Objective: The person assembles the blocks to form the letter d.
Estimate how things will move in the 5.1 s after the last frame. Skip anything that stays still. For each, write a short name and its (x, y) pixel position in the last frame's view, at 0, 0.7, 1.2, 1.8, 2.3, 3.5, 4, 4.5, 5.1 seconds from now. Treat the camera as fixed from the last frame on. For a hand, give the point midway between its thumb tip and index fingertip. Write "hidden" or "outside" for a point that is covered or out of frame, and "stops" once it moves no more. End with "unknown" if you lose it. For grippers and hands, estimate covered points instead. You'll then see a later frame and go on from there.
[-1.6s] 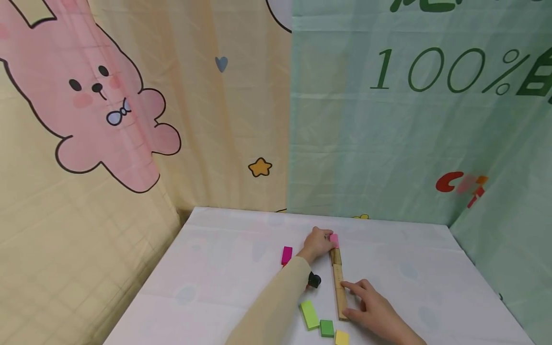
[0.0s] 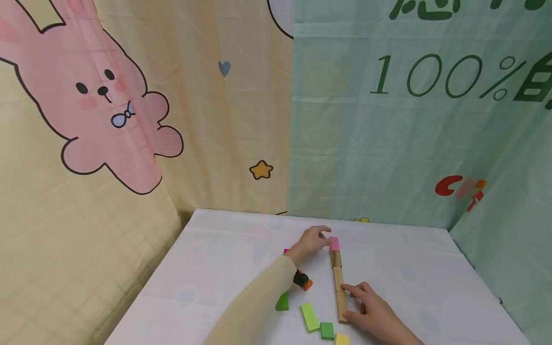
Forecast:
magenta block: (285, 251) (285, 251) (285, 251) (285, 251) (288, 257) (290, 255) (293, 256) (296, 255) (300, 254)
left hand: (331, 238) (317, 234) (298, 241) (286, 253) (286, 257) (290, 257) (293, 256) (297, 254) (298, 252)

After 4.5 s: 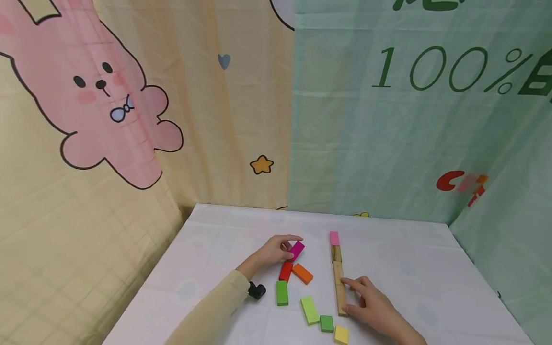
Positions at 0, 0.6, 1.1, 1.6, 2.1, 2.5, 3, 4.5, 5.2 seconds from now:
magenta block: (297, 250) (301, 249) (304, 249) (310, 250) (317, 252) (319, 254) (321, 259) stops
left hand: (297, 249) (299, 247) (302, 248) (307, 249) (314, 251) (317, 253) stops

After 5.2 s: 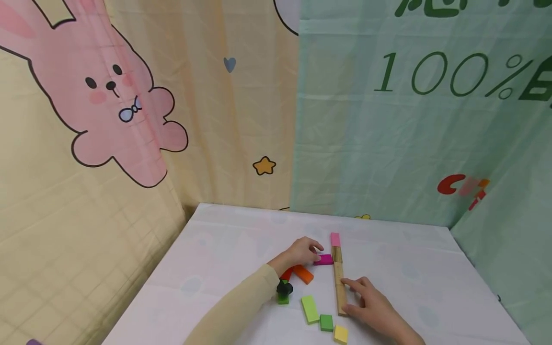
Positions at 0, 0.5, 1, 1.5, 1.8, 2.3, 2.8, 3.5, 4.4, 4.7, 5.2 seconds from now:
left hand: (321, 256) (317, 256) (313, 262) (310, 273) (306, 275) (304, 278) (303, 278) (302, 279) (304, 275) (305, 272) (305, 266)

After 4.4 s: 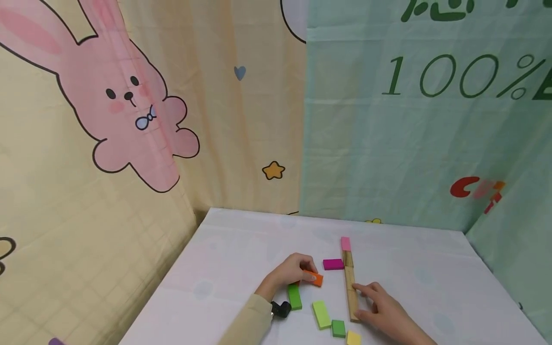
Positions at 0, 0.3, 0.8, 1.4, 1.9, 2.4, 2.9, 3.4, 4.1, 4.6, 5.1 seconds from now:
left hand: (315, 278) (316, 276) (316, 270) (317, 268) (317, 268) (315, 268) (317, 269) (318, 268) (315, 265) (303, 261) (297, 268)

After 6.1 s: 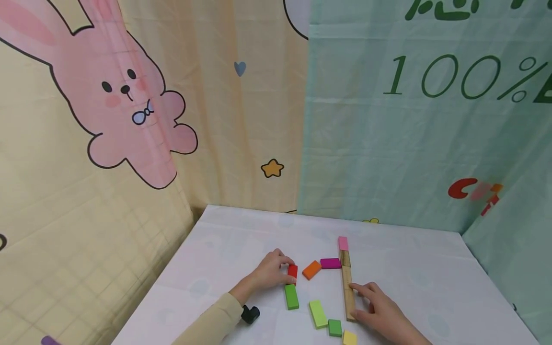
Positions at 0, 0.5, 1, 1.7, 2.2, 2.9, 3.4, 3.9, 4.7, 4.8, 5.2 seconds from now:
red block: (292, 274) (293, 273) (295, 275) (295, 279) (297, 281) (297, 287) (299, 287) stops

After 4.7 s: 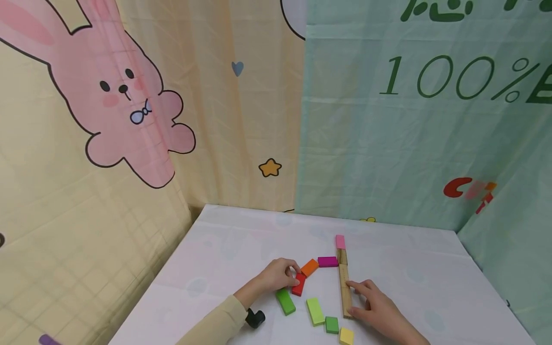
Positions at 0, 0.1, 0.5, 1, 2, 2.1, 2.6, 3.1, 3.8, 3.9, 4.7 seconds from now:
left hand: (299, 281) (299, 280) (299, 281) (299, 280) (298, 280) (298, 280) (294, 277) (292, 285) (287, 301) stops

